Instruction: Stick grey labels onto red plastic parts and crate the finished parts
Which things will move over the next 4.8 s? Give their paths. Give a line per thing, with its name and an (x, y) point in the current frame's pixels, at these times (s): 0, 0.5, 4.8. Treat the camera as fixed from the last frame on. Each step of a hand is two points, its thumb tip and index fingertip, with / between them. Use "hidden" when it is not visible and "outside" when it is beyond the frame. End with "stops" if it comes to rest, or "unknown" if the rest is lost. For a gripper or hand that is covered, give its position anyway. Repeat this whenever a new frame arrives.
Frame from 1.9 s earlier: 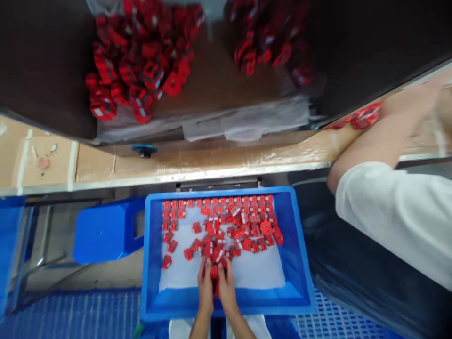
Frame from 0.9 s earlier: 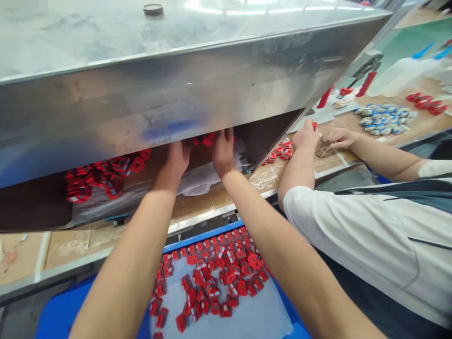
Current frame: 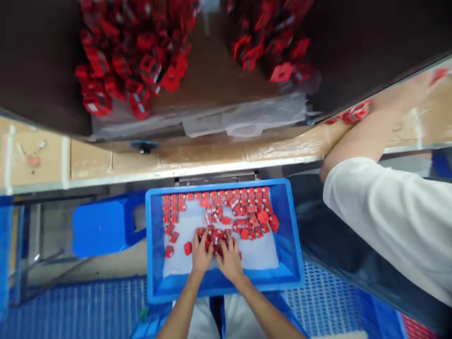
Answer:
handful of red plastic parts: (215, 240) (222, 254) hidden
left hand: (210, 245)/(208, 233) (210, 250)/(203, 241) (143, 256)/(146, 261)
right hand: (219, 255)/(218, 241) (235, 253)/(238, 241) (228, 210)/(236, 200)

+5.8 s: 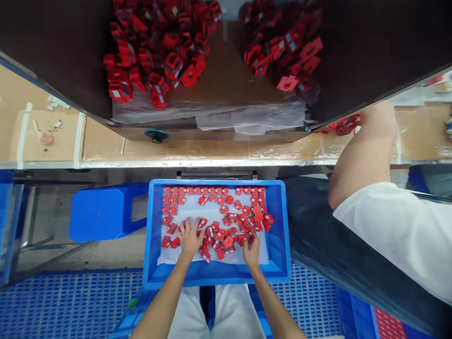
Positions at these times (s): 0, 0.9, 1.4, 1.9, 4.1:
handful of red plastic parts: (220, 241) (214, 249) (209, 250) (209, 240) (292, 43)
right hand: (246, 237)/(251, 231) (229, 241)/(228, 237) (221, 241)/(223, 234) (216, 234)/(218, 228) (341, 32)/(303, 36)

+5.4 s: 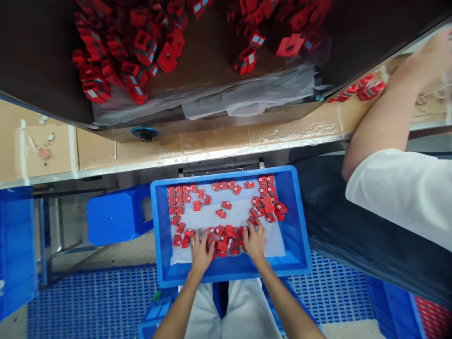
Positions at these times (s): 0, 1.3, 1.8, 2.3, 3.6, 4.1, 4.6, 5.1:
handful of red plastic parts: (227, 241) (226, 245) (226, 248) (224, 247) (254, 25) (254, 25) hidden hidden
handful of red plastic parts: hidden hidden hidden hidden (255, 218) (228, 215) (226, 245) (220, 242)
left hand: (212, 242)/(209, 230) (214, 244)/(213, 236) (217, 241)/(218, 238) (218, 239)/(213, 232) unknown
right hand: (243, 229)/(242, 222) (242, 240)/(238, 236) (239, 240)/(234, 240) unknown

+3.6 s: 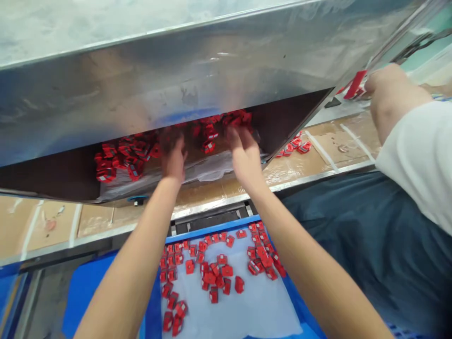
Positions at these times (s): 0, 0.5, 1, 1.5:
handful of red plastic parts: (218, 278) (223, 271) (223, 316) (217, 312)
white liner sheet: (226, 301) (226, 301) (226, 301) (209, 290)
right hand: (242, 135)/(224, 135) (223, 263)/(222, 249) (227, 259)/(226, 249) (217, 273)/(213, 271)

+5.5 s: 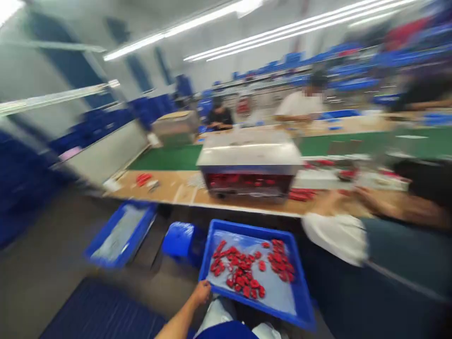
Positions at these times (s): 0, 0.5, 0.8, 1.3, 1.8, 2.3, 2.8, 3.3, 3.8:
handful of red plastic parts: (242, 274) (242, 274) (242, 274) (246, 266) (244, 263) (242, 261) (243, 261) (244, 272) (248, 278)
white liner sheet: (253, 272) (253, 272) (253, 272) (252, 260) (250, 257) (250, 259) (249, 252) (252, 251) (256, 262)

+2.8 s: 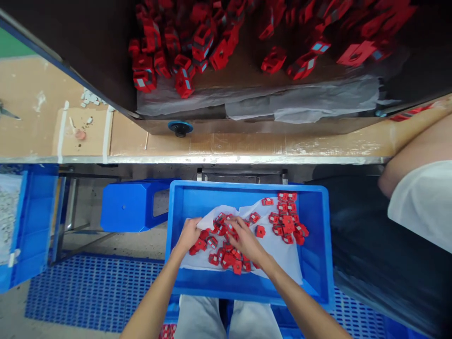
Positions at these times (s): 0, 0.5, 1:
left hand: (201, 227)/(206, 233) (193, 223)/(196, 213) (232, 260)/(219, 245)
right hand: (231, 234)/(222, 222) (242, 262)/(241, 252) (250, 255)/(249, 247)

